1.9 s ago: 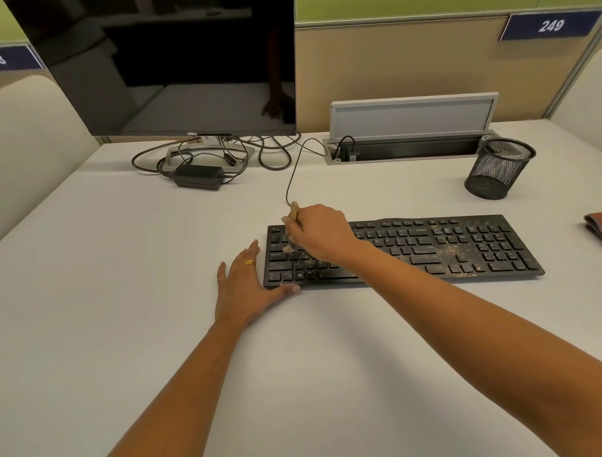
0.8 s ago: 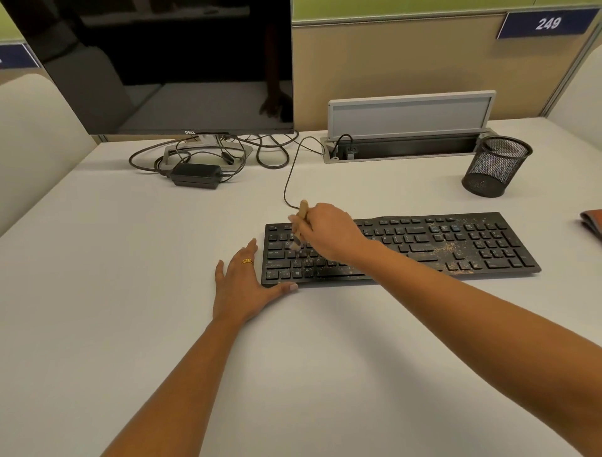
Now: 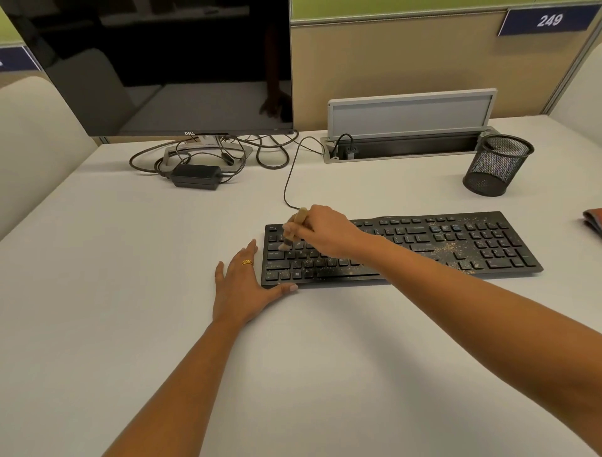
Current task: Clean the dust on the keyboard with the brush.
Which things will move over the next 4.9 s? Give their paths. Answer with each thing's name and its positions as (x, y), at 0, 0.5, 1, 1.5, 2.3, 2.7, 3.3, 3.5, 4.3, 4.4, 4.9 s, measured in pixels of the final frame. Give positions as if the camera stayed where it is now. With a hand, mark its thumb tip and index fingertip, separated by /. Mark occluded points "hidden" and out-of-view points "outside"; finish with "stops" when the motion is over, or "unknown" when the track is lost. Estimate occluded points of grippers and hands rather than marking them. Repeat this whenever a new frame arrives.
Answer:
small wooden-handled brush: (294, 229) (303, 225) (294, 229) (301, 232) (299, 226) (294, 222) (308, 228) (311, 218) (311, 216) (312, 220) (314, 228)
right hand: (284, 220)/(293, 238) (295, 211)/(306, 238) (284, 214)/(299, 234) (287, 221)/(310, 234) (288, 213)/(299, 232) (281, 210)/(296, 229) (298, 215)/(310, 236) (300, 201)/(308, 225) (301, 199)/(311, 220) (302, 203)/(310, 223) (304, 213)/(311, 236)

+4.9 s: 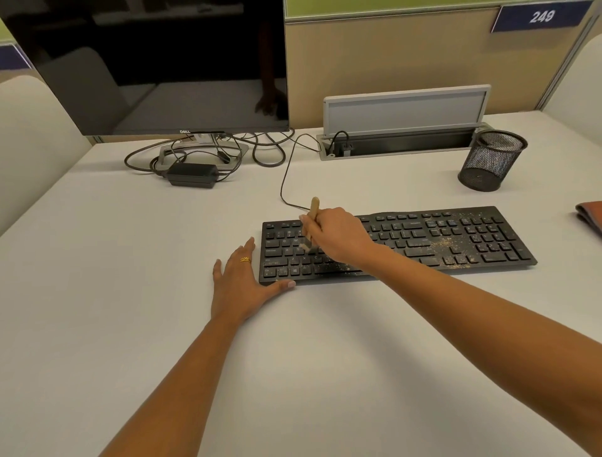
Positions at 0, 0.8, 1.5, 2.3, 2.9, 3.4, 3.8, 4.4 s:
right hand: (301, 210)/(308, 232) (299, 209)/(310, 231) (306, 210)/(319, 228) (306, 208)/(314, 228) (300, 218)/(310, 241) (304, 216)/(316, 236) (308, 216)/(320, 236) (305, 201)/(314, 222)

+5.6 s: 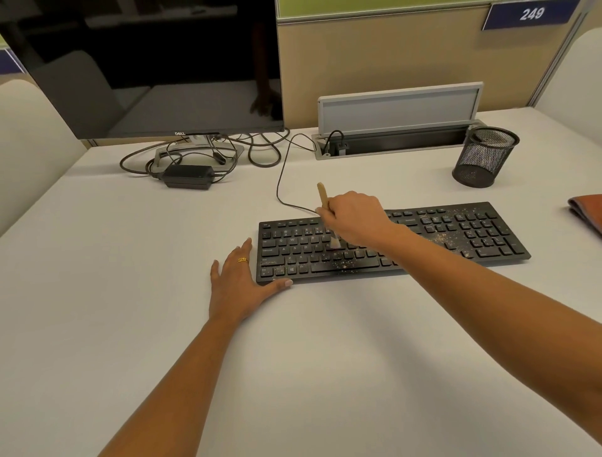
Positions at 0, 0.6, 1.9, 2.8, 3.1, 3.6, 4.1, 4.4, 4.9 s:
small wooden-handled brush: (328, 215) (324, 221) (341, 215) (329, 217) (328, 222) (335, 218) (342, 213) (344, 218) (349, 214)
right hand: (316, 200)/(328, 215) (315, 210)/(325, 226) (330, 202)/(337, 226) (321, 207)/(328, 231) (315, 215)/(322, 235) (323, 215)/(335, 228) (332, 204)/(342, 225) (330, 209)/(338, 231) (338, 208)/(357, 227)

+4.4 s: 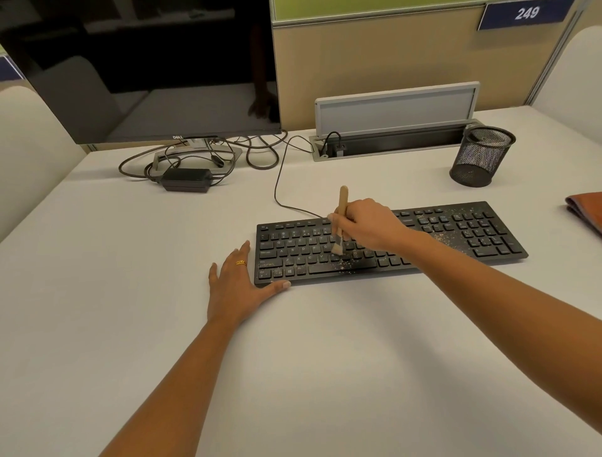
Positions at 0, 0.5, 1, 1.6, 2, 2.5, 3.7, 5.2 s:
small wooden-handled brush: (340, 220) (346, 215) (347, 220) (343, 225) (342, 213) (354, 220) (355, 222) (366, 223)
right hand: (327, 211)/(335, 232) (335, 209)/(354, 228) (336, 211)/(348, 231) (329, 216)/(343, 236) (331, 204)/(335, 216) (345, 208)/(354, 232) (347, 208)/(354, 237) (358, 211)/(365, 238)

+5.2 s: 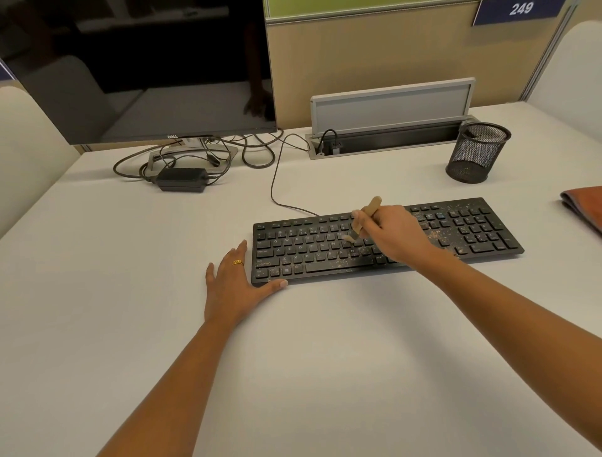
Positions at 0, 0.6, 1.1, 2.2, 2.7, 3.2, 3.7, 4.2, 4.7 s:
small wooden-handled brush: (362, 221) (356, 215) (342, 216) (364, 220) (367, 216) (367, 221) (370, 218) (374, 215) (370, 212)
right hand: (354, 208)/(362, 235) (349, 200)/(351, 228) (334, 204)/(337, 231) (358, 207)/(360, 232) (358, 199)/(360, 226) (357, 209)/(366, 238) (361, 205)/(378, 235) (367, 197)/(373, 222) (359, 201)/(362, 225)

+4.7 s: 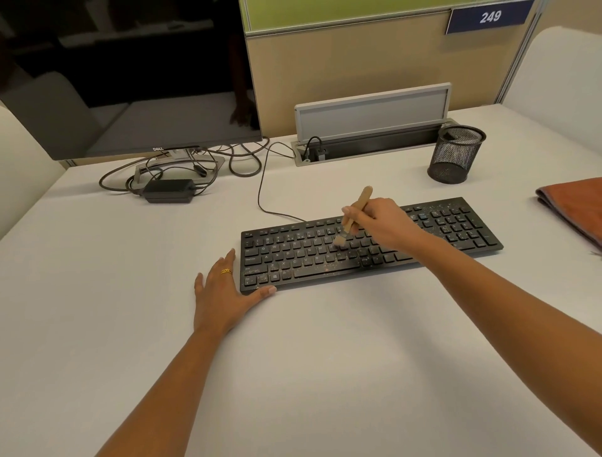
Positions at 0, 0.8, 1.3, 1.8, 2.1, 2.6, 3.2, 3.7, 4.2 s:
small wooden-handled brush: (354, 216) (360, 220) (362, 222) (367, 216) (371, 212) (359, 219) (358, 216) (370, 222) (365, 214)
right hand: (343, 205)/(347, 228) (349, 206)/(356, 231) (351, 213)/(362, 234) (359, 206)/(371, 229) (362, 196)/(363, 217) (352, 206)/(358, 229) (349, 202)/(353, 222) (356, 213)/(371, 232) (352, 197)/(359, 217)

